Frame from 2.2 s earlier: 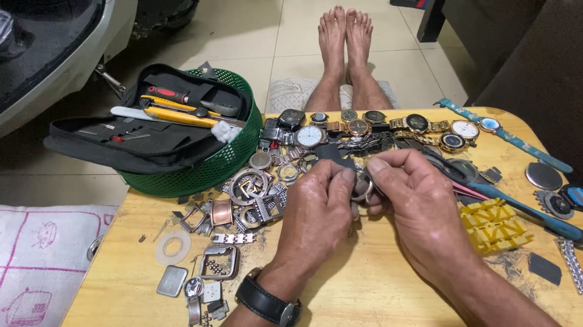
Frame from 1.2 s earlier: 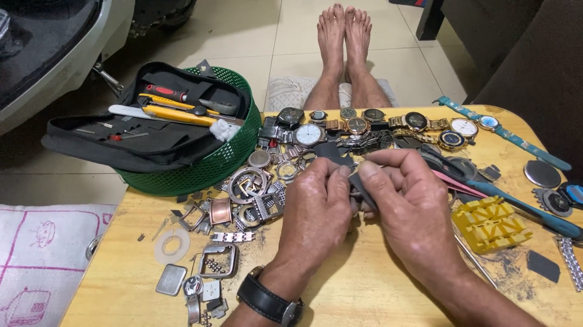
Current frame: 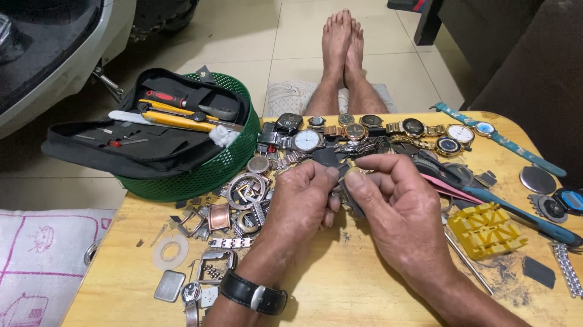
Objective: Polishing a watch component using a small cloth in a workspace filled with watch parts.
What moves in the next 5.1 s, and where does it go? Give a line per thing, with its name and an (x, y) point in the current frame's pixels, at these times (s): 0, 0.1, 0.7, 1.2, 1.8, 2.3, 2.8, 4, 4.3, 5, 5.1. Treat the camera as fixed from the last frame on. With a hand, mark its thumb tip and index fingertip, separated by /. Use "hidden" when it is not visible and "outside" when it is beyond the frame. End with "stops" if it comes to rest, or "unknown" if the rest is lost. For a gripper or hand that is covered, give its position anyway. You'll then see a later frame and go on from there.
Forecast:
round metal watch case: (343, 185) (347, 187) (344, 186) (350, 187) (352, 183) (354, 189) (354, 190) (356, 186) (346, 182) (357, 187) (359, 187)
small dark gray polishing cloth: (352, 193) (358, 190) (355, 194) (361, 187) (364, 180) (363, 185) (368, 190) (371, 187) (358, 191) (371, 182) (374, 181)
left hand: (336, 171)/(339, 183) (341, 181)/(344, 195) (339, 175)/(341, 188) (343, 174)/(351, 186) (339, 176)/(342, 184) (340, 180)/(345, 190) (344, 179)/(350, 189) (348, 180)/(352, 185) (341, 172)/(349, 183) (349, 182)/(356, 186) (351, 182)/(356, 186)
right hand: (353, 184)/(355, 167) (360, 174)/(364, 159) (357, 182)/(361, 169) (363, 171)/(361, 164) (364, 171)/(355, 172) (365, 173)/(359, 166) (368, 174)/(368, 157) (372, 168)/(363, 155) (361, 172)/(361, 147) (373, 162)/(360, 154) (374, 163)/(362, 157)

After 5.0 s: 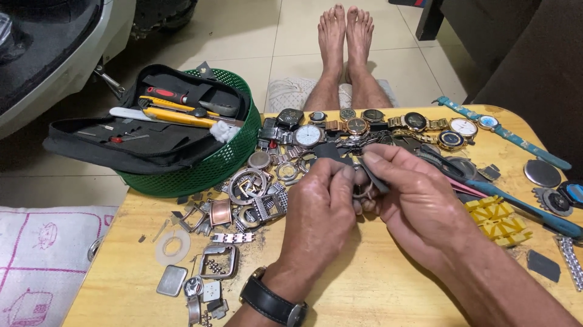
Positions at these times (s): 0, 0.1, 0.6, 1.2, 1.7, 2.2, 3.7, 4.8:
round metal watch case: (361, 183) (362, 182) (362, 180) (346, 175) (352, 184) (369, 188) (359, 186) (368, 190)
small dark gray polishing cloth: (374, 177) (377, 177) (377, 179) (359, 189) (363, 181) (377, 172) (370, 179) (379, 186)
left hand: (352, 177)/(359, 181) (354, 177)/(359, 182) (355, 175)/(361, 180) (342, 164)/(350, 172) (350, 171)/(353, 183) (363, 180)/(366, 191) (354, 176)/(358, 187) (362, 184)/(365, 186)
right hand: (377, 157)/(363, 149) (377, 158)/(365, 153) (377, 157)/(366, 154) (362, 169)/(359, 148) (368, 161)/(368, 150) (378, 155)/(366, 153) (373, 163)/(374, 151) (375, 164)/(371, 154)

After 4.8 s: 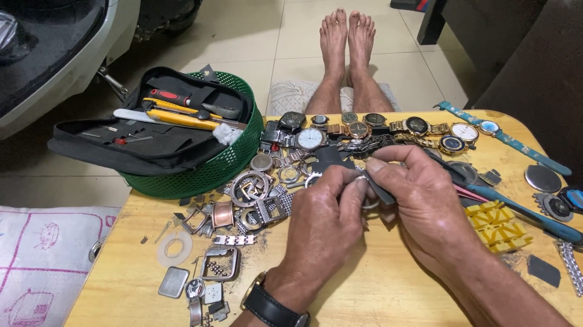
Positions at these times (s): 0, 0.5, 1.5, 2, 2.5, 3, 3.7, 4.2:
small dark gray polishing cloth: (380, 189) (381, 183) (377, 183) (378, 188) (381, 183) (376, 185) (380, 176) (375, 184)
left hand: (363, 187)/(366, 189) (366, 188)/(368, 188) (372, 201)/(374, 201) (363, 190)/(369, 187) (367, 190)/(372, 190) (364, 186)/(367, 184) (372, 191)/(377, 195) (359, 181)/(363, 180)
right hand: (376, 167)/(372, 156) (378, 166)/(379, 155) (379, 167)/(382, 155) (380, 167)/(380, 154) (380, 166)/(383, 158) (379, 171)/(382, 148) stops

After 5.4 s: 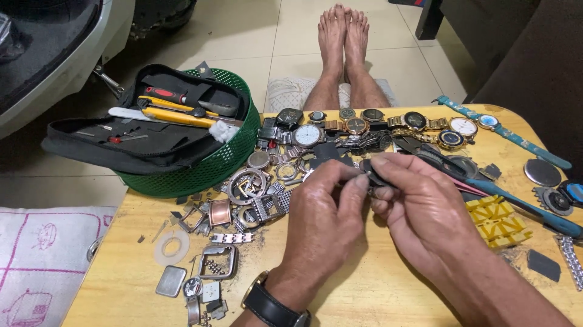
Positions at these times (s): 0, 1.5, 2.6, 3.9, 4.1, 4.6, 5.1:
round metal watch case: (368, 183) (360, 178) (359, 180) (358, 181) (354, 178) (364, 178) (364, 177)
small dark gray polishing cloth: (376, 174) (368, 185) (367, 188) (367, 190) (384, 176) (370, 178) (372, 182)
right hand: (385, 163)/(378, 157) (370, 170)/(367, 165) (368, 174)/(367, 165) (371, 176)/(370, 170) (388, 165)/(389, 156) (374, 166)/(376, 159) (377, 168)/(378, 161)

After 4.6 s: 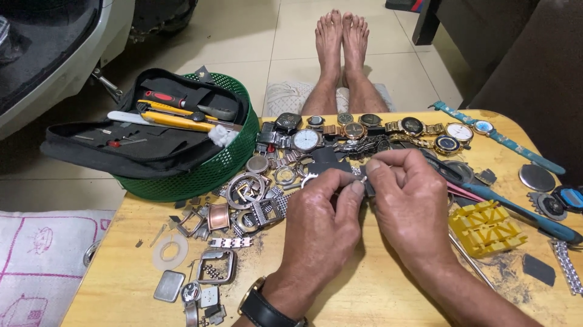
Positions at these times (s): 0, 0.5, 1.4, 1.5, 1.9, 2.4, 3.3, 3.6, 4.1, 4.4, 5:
small dark gray polishing cloth: (368, 182) (370, 185) (371, 183) (371, 184) (367, 178) (379, 168) (366, 174) (365, 182) (366, 187) (366, 185) (359, 173)
left hand: (358, 192)/(362, 193) (357, 195)/(363, 190) (360, 199)/(367, 183) (359, 199)/(366, 185) (356, 194)/(362, 182) (359, 192)/(366, 180) (357, 190)/(366, 184) (346, 182)/(361, 183) (352, 187)/(364, 184) (353, 185)/(363, 183) (350, 181)/(361, 186)
right hand: (372, 170)/(374, 163) (375, 172)/(376, 165) (376, 172)/(377, 165) (377, 171)/(379, 165) (370, 168)/(373, 160) (382, 159)/(383, 154) (372, 163)/(373, 157) (369, 169)/(370, 161) (369, 174)/(368, 167) (369, 170)/(369, 165) (366, 170)/(367, 155)

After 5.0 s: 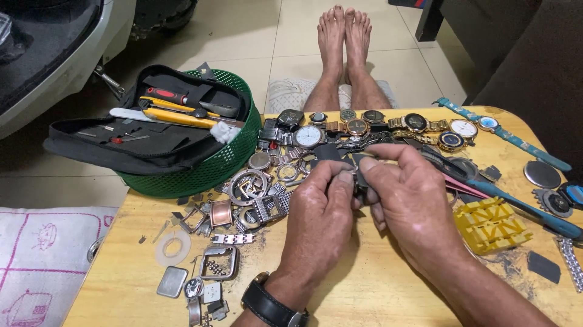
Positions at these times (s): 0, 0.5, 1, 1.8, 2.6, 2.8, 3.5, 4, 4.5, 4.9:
round metal watch case: (353, 178) (354, 179) (356, 176) (352, 177) (353, 176) (350, 171) (351, 177) (351, 178) (365, 188) (363, 189)
small dark gray polishing cloth: (360, 170) (361, 171) (376, 163) (368, 171) (363, 174) (360, 178) (368, 175) (364, 180) stops
left hand: (350, 178)/(362, 183) (348, 179)/(362, 185) (349, 176)/(359, 177) (349, 181)/(360, 178) (352, 183)/(362, 177) (347, 177)/(357, 173) (349, 180)/(360, 185) (346, 179)/(359, 189) (362, 194)/(367, 201) (356, 186)/(365, 194)
right hand: (367, 167)/(368, 152) (365, 170)/(370, 149) (385, 155)/(381, 148) (371, 172)/(380, 142) (370, 167)/(376, 160) (370, 171)/(371, 162) (383, 163)/(379, 139) (372, 172)/(365, 154) (375, 171)/(388, 147) (373, 173)/(386, 147)

